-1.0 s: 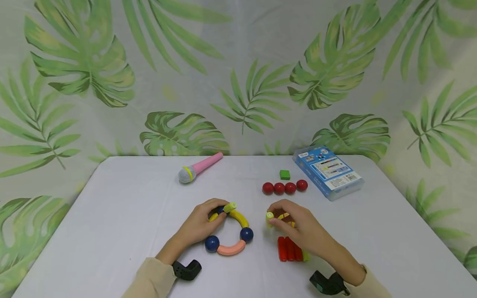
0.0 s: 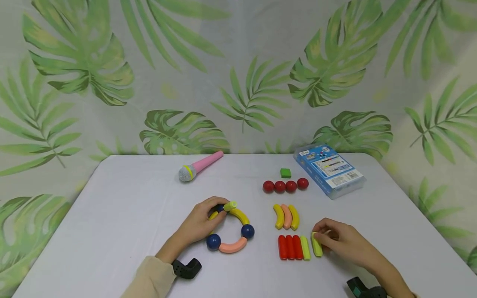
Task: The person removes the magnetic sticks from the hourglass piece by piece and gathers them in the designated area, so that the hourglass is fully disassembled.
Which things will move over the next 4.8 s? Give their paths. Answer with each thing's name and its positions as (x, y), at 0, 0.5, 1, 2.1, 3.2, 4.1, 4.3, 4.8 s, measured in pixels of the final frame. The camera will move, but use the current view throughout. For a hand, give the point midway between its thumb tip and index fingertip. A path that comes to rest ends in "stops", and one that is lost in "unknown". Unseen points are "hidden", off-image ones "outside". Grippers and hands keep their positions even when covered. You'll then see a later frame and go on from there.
light green straight magnetic stick: (317, 244) (312, 246) (309, 247) (297, 251) stops
light green straight magnetic stick: (230, 205) (230, 205) (230, 205) (230, 205) (235, 213) (267, 214) (283, 218) (303, 231)
row of red and green straight magnetic sticks: (294, 248) (294, 248) (290, 247) (277, 250) stops
right hand: (315, 234) (311, 239) (306, 239) (289, 227) (239, 215) (274, 214) (288, 214) (309, 222)

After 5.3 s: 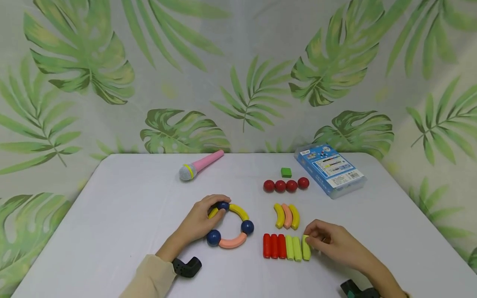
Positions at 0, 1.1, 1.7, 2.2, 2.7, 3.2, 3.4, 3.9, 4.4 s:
dark blue magnetic ball: (247, 227) (247, 227) (247, 227) (247, 229) (249, 227) (254, 221) (262, 214) (305, 190) (313, 188)
right hand: (306, 237) (298, 227) (256, 228) (247, 230) (249, 228) (254, 223) (263, 214) (305, 189) (316, 187)

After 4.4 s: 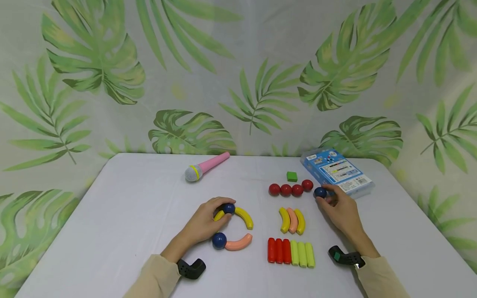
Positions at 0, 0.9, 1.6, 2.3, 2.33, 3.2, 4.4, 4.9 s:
yellow curved magnetic stick: (246, 216) (246, 216) (246, 216) (245, 222) (246, 222) (262, 214) (312, 219) (308, 222)
right hand: (322, 192) (321, 191) (269, 215) (251, 232) (250, 232) (265, 224) (312, 224) (309, 222)

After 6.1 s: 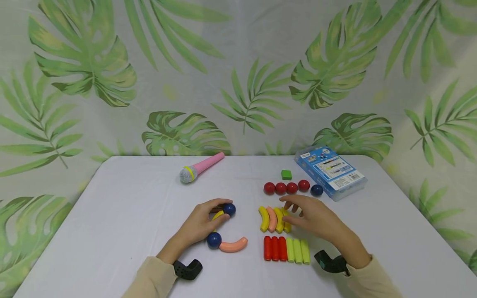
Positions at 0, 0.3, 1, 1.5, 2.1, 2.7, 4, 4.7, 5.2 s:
pink curved magnetic stick: (234, 246) (234, 246) (231, 257) (234, 264) (264, 225) (286, 212) (296, 220) stops
right hand: (282, 212) (250, 234) (243, 259) (244, 261) (272, 220) (288, 204) (293, 210) (293, 208) (283, 210)

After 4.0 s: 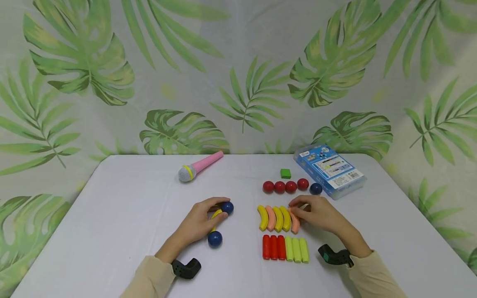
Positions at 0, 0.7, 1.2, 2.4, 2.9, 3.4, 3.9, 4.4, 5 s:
dark blue magnetic ball: (215, 239) (215, 239) (215, 239) (225, 246) (227, 259) (229, 258) (233, 253) (246, 232) (269, 208)
yellow curved magnetic stick: (216, 214) (216, 214) (217, 214) (218, 230) stops
right hand: (292, 209) (292, 207) (282, 209) (226, 253) (225, 260) (227, 259) (233, 254) (248, 234) (270, 209)

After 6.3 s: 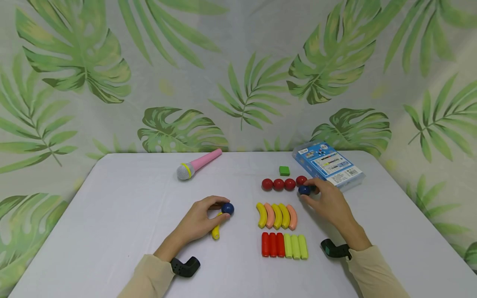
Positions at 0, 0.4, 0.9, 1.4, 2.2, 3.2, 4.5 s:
yellow curved magnetic stick: hidden (216, 230) (216, 230) (216, 230) (216, 230) (216, 230) (227, 234)
right hand: (306, 191) (307, 191) (306, 191) (307, 191) (308, 192) (309, 193) (237, 244)

